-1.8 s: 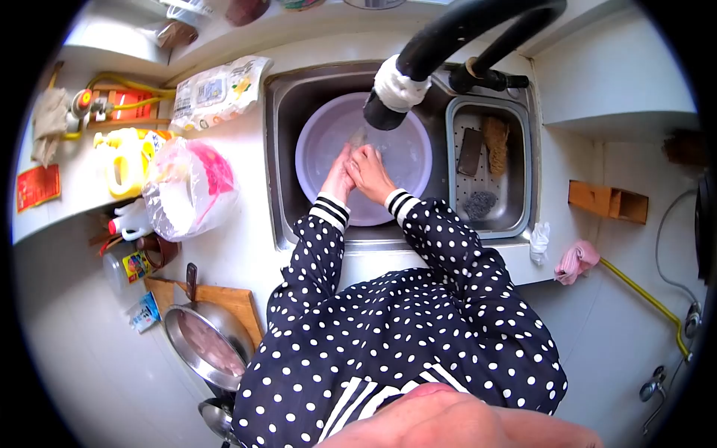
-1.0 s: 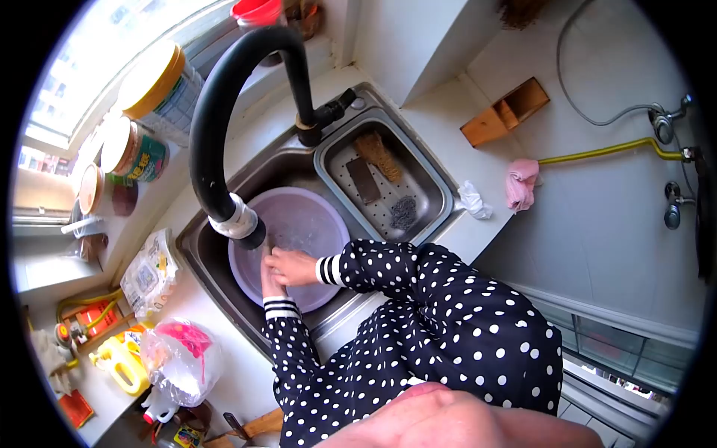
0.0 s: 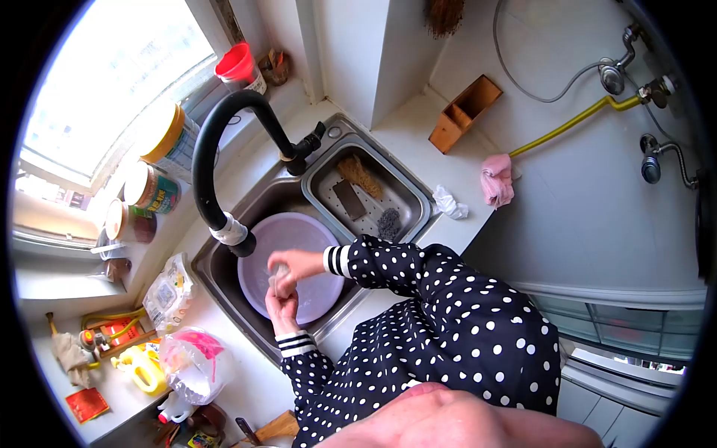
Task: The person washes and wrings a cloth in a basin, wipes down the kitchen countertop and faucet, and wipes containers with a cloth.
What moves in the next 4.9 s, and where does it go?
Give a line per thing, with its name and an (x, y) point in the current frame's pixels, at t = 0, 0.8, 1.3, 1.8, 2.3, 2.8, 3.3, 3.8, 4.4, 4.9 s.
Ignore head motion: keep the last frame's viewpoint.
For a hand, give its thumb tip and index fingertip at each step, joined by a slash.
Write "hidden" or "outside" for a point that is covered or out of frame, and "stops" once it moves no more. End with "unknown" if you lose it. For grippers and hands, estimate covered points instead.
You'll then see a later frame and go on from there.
grey-beige dishcloth: (279, 277) (273, 263) (303, 312) (298, 281) (296, 319) (287, 282) (267, 293) (402, 274) (498, 219) (568, 172)
left hand: (273, 283)/(278, 276) (290, 278)/(275, 273) (301, 294)/(307, 293) (297, 288)/(292, 285) (301, 297)/(306, 302) (281, 286)/(278, 285) (264, 304)/(259, 302) (404, 282)/(401, 275) (496, 217)/(500, 217) (481, 208)/(470, 192)
right hand: (282, 289)/(271, 268) (269, 271)/(270, 256) (297, 294)/(273, 303) (302, 281)/(291, 278) (293, 293)/(273, 297) (288, 290)/(283, 286) (298, 292)/(292, 287) (414, 269)/(406, 256) (512, 254)/(524, 215) (559, 184)/(570, 173)

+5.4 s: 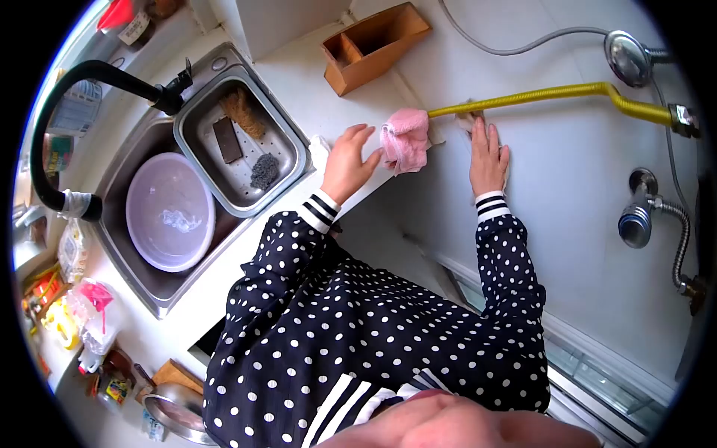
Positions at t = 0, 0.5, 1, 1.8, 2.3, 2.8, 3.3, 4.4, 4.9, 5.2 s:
grey-beige dishcloth: (472, 120) (431, 98) (406, 85) (379, 108) (334, 122) (334, 122) (307, 91) (216, 230) (219, 314) (214, 345)
crumpled white wipe: (320, 151) (320, 151) (320, 151) (320, 151) (320, 151) (320, 151) (320, 151) (368, 162) (357, 162) (234, 288)
wooden utensil holder: (373, 48) (373, 48) (373, 48) (373, 48) (348, 27) (332, 11) (326, 29) stops
pink cloth: (404, 140) (404, 140) (404, 140) (404, 140) (404, 140) (404, 140) (382, 143) (392, 111) stops
left hand: (379, 150)/(371, 129) (418, 113)/(421, 105) (432, 96)/(436, 91) (370, 113)/(372, 100) (329, 126)/(326, 113) (331, 131)/(325, 113) (285, 72)/(285, 64) (203, 247)/(206, 229) (212, 326)/(209, 309) (205, 354)/(202, 339)
right hand: (480, 148)/(478, 126) (409, 147)/(424, 111) (435, 198)/(443, 169) (413, 56)/(415, 60) (359, 16)/(358, 19) outside/(340, 1) (378, 148)/(381, 126) (372, 176)/(370, 165) (362, 171)/(355, 161) (247, 287)/(236, 283)

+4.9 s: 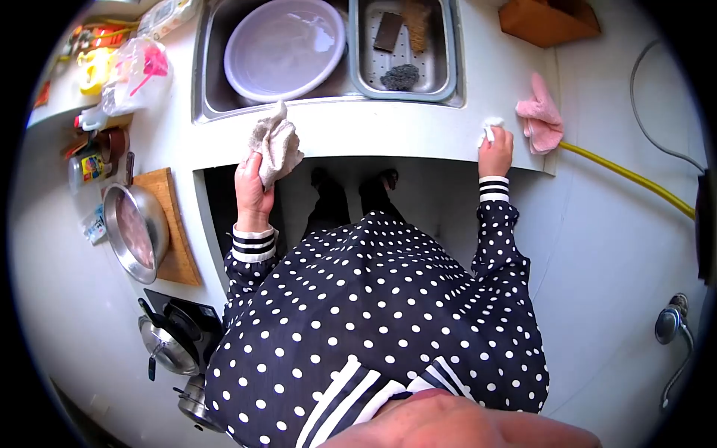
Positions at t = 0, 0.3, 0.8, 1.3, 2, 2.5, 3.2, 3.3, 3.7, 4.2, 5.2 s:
grey-beige dishcloth: (276, 143) (239, 170) (272, 169) (250, 181) (273, 162) (279, 157) (281, 152) (271, 155) (212, 179) (159, 159) (172, 149)
crumpled white wipe: (490, 130) (297, 143) (492, 138) (487, 130) (514, 155) (508, 157) (519, 142) (441, 116) (461, 133) (261, 127) outside
left hand: (259, 148)/(268, 133) (218, 174)/(228, 159) (254, 172)/(266, 158) (234, 185)/(242, 170) (254, 164)/(266, 153) (262, 154)/(273, 144) (263, 149)/(273, 137) (253, 154)/(263, 143) (191, 184)/(198, 172) (148, 168)/(146, 165) (182, 117)/(169, 103)
right hand: (491, 139)/(492, 127) (316, 148)/(310, 136) (482, 140)/(488, 134) (484, 128)/(482, 124) (502, 163)/(504, 149) (501, 163)/(507, 154) (500, 138)/(501, 139) (435, 123)/(437, 123) (452, 134)/(460, 128) (288, 137)/(281, 128) (374, 14)/outside

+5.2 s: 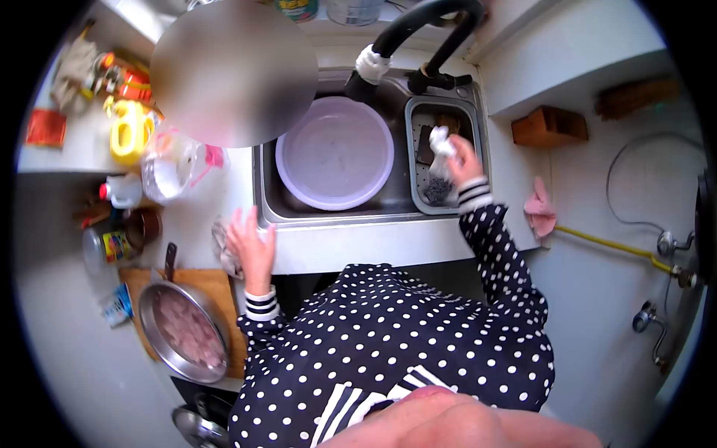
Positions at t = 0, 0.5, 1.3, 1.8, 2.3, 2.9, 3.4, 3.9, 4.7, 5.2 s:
crumpled white wipe: (441, 143) (456, 105) (470, 64) (469, 90) (442, 95) (472, 87) (472, 95) (466, 111) (466, 98) (466, 90)
left hand: (270, 229)/(252, 211) (355, 204)/(348, 182) (367, 185)/(364, 166) (377, 186)/(377, 169) (389, 191)/(390, 174) (386, 193)/(388, 176) (376, 193)/(378, 177) (371, 191)/(373, 175) (375, 188)/(375, 174) (410, 171)/(413, 157)
right hand: (450, 154)/(451, 136) (464, 59)/(454, 51) (474, 77)/(470, 70) (463, 94)/(461, 89) (446, 98)/(442, 92) (472, 98)/(472, 95) (473, 100)/(472, 99) (477, 110)/(475, 104) (458, 82)/(450, 70) (466, 90)/(461, 81)

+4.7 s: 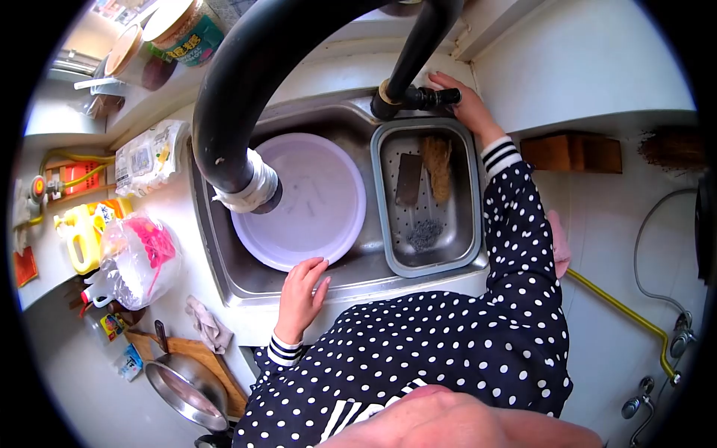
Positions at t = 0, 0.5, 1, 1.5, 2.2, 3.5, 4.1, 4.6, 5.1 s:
crumpled white wipe: (454, 119) (453, 105) (440, 195) (520, 41) (467, 55) (379, 284) (366, 286) (355, 277) (350, 269)
steel wool scrubber: (423, 234) (423, 234) (423, 234) (423, 234) (423, 234) (421, 236) (500, 54) (481, 48) (471, 53)
left hand: (327, 281)/(325, 264) (362, 270)/(365, 251) (437, 199)/(435, 178) (420, 266)/(430, 242) (388, 269)/(393, 251) (378, 272)/(383, 263) (363, 271)/(369, 260) (352, 263)/(357, 253) (345, 257)/(350, 247)
right hand: (441, 93)/(429, 77) (454, 106)/(446, 93) (460, 188)/(450, 173) (521, 54)/(530, 45) (469, 58)/(468, 55) (422, 245)/(424, 227) (499, 60)/(517, 55) (482, 50)/(491, 55) (478, 51)/(486, 55)

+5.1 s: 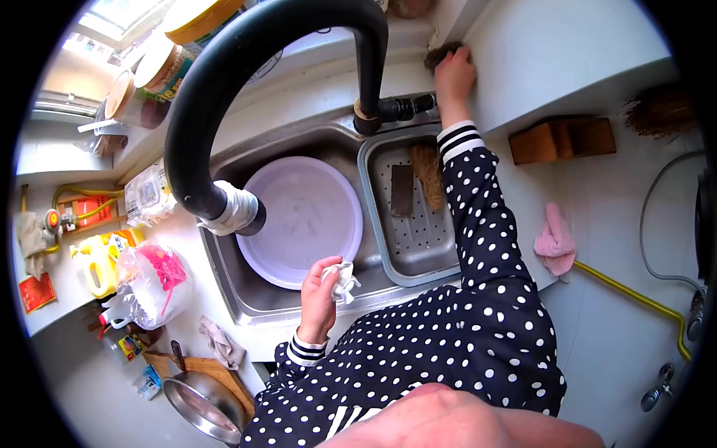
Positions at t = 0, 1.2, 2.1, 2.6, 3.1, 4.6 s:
crumpled white wipe: (343, 281) (346, 283) (336, 286) (336, 285) (336, 283) (311, 283)
steel wool scrubber: (444, 56) (459, 54) (464, 38) (463, 40) (447, 58) (444, 22)
left hand: (337, 271)/(341, 260) (339, 270)/(342, 259) (329, 272)/(333, 262) (330, 273)/(333, 263) (329, 272)/(332, 262) (303, 271)/(306, 262)
right hand: (448, 53)/(456, 55) (448, 59)/(463, 57) (451, 49)/(468, 37) (451, 54)/(461, 44) (442, 66)/(448, 64) (441, 30)/(457, 38)

